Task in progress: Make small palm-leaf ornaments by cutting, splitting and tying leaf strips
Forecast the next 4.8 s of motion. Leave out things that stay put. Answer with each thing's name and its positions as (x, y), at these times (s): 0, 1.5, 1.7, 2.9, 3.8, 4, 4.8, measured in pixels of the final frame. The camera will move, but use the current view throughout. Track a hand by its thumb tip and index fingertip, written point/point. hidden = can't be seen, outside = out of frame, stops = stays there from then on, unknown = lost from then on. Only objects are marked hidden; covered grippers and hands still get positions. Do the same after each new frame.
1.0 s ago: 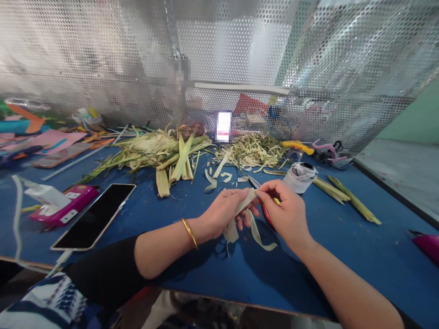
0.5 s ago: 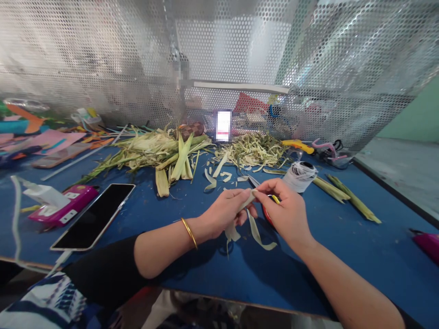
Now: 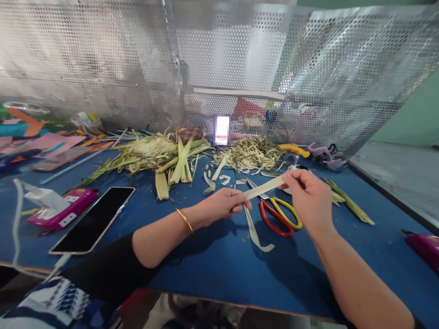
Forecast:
bunch of pale green leaf strips: (257, 191) (223, 223) (223, 223) (240, 207) (234, 194) (222, 205) (197, 177)
left hand: (252, 196)/(250, 210) (241, 192)/(242, 200) (237, 190)/(239, 196) (248, 195)/(256, 208) (231, 178)/(237, 183) (219, 176)/(216, 176) (205, 160)/(203, 164)
right hand: (285, 176)/(281, 180) (249, 197)/(250, 201) (247, 208)/(252, 214) (254, 191)/(254, 196) (230, 205)/(231, 216) (227, 219)/(226, 228) (228, 168)/(227, 170)

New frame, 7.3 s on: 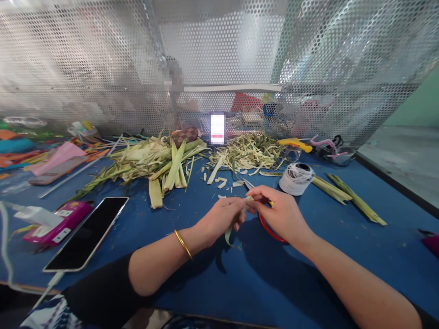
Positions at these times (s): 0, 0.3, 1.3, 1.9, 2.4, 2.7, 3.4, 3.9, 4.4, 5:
bunch of pale green leaf strips: (237, 216) (242, 206) (246, 185) (219, 187) (227, 190) (225, 196) (247, 198) (250, 200) (253, 198) (223, 216)
left hand: (250, 201)/(253, 215) (249, 206)/(250, 221) (224, 179)/(224, 190) (243, 189)/(246, 196) (222, 173)/(225, 181) (221, 177)/(225, 178) (250, 201)/(248, 218) (246, 206)/(245, 212) (247, 202)/(250, 216) (233, 193)/(237, 199)
right hand: (251, 201)/(246, 199) (249, 203)/(242, 196) (271, 185)/(271, 187) (240, 198)/(240, 204) (237, 206)/(241, 220) (233, 216)/(238, 231) (243, 202)/(242, 200) (247, 196)/(251, 205) (247, 199)/(248, 202) (279, 180)/(272, 179)

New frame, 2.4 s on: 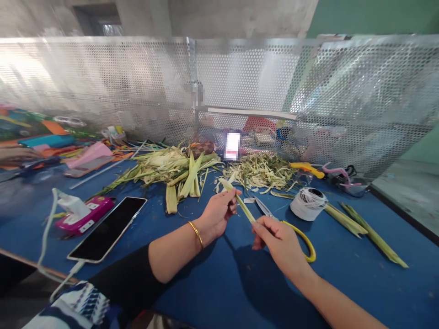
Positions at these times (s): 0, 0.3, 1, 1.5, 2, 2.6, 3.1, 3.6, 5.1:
bunch of pale green leaf strips: (242, 205) (240, 210) (262, 215) (264, 217) (268, 215) (235, 230) (238, 228) (238, 233) (226, 219)
white thread spool: (308, 204) (308, 204) (308, 204) (308, 204) (308, 204) (308, 204) (315, 199) (285, 200) (307, 203)
left hand: (238, 187)/(241, 195) (237, 191)/(241, 193) (265, 218)/(262, 234) (259, 223)/(258, 229) (262, 218)/(263, 233) (247, 208)/(251, 214) (245, 206)/(250, 212) (251, 212)/(254, 218) (235, 198)/(236, 199)
right hand: (251, 222)/(253, 236) (247, 231)/(250, 247) (258, 218)/(256, 216) (263, 213)/(265, 222) (262, 216)/(262, 219) (292, 201)/(285, 200) (283, 201)/(279, 202) (252, 239)/(247, 242) (303, 197)/(307, 188)

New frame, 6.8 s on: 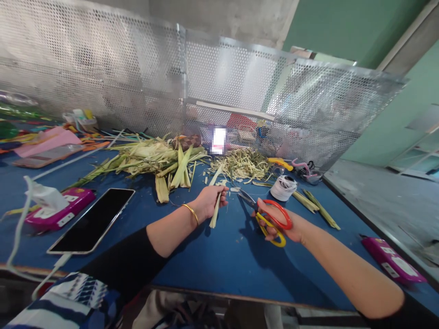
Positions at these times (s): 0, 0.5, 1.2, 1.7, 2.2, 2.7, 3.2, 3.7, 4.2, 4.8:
bunch of pale green leaf strips: (217, 207) (215, 206) (228, 205) (232, 212) (228, 213) (225, 212) (235, 203) (241, 207) (244, 191) (245, 210)
red and yellow scissors: (266, 216) (269, 220) (288, 227) stops
left hand: (224, 188)/(226, 189) (222, 188)/(226, 189) (245, 193)/(244, 202) (250, 201)/(248, 208) (241, 198)/(247, 202) (243, 199)/(246, 204) (243, 201)/(244, 208) (241, 210)/(241, 219) (241, 193)/(244, 201) (243, 210)/(244, 215)
right hand: (256, 198)/(254, 215) (253, 213)/(258, 221) (245, 192)/(239, 195) (246, 195)/(249, 203) (242, 204)/(240, 207) (253, 194)/(252, 199) (258, 193)/(257, 197) (256, 199)/(252, 203) (246, 201)/(248, 208) (253, 204)/(248, 210)

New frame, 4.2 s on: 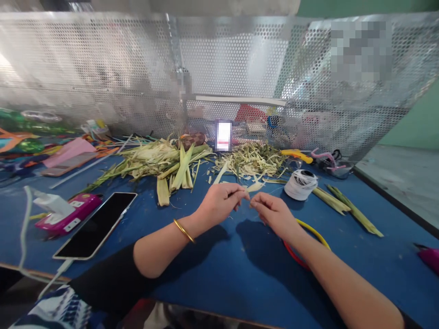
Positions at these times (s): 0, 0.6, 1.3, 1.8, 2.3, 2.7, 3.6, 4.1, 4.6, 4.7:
bunch of pale green leaf strips: (247, 191) (250, 213) (243, 188) (248, 215) (244, 190) (256, 206) (248, 192) (242, 206) (237, 234) (236, 236)
left hand: (244, 194)/(248, 203) (247, 213)/(249, 220) (240, 192)/(242, 198) (243, 213)/(247, 218) (241, 194)/(242, 200) (251, 207)/(250, 212) (242, 196)/(243, 202) (242, 208)/(244, 214) (243, 210)/(243, 216) (241, 210)/(239, 216)

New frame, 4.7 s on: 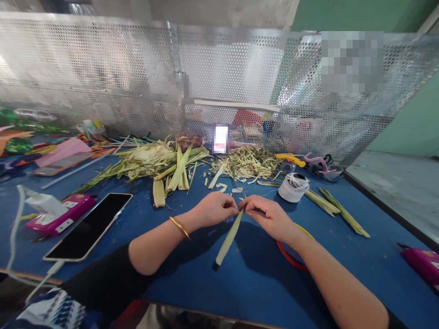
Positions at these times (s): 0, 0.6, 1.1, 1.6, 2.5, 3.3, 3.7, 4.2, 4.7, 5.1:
bunch of pale green leaf strips: (230, 237) (224, 230) (220, 237) (224, 254) (220, 262) (217, 256) (216, 252) (218, 249) (224, 256) (214, 241)
left hand: (236, 211)/(234, 218) (239, 206)/(239, 213) (236, 208)/(234, 215) (238, 214)/(231, 220) (240, 229)/(240, 229) (238, 218)/(236, 219) (237, 216)/(234, 215) (239, 218)/(234, 214) (241, 220)/(236, 216) (236, 218)/(237, 219)
right hand: (248, 211)/(249, 219) (246, 212)/(246, 220) (245, 216)/(245, 224) (239, 224)/(243, 231) (237, 218)/(239, 224) (239, 221)/(241, 225) (240, 218)/(241, 223) (243, 211)/(239, 212) (241, 218)/(235, 211) (239, 217)/(237, 212)

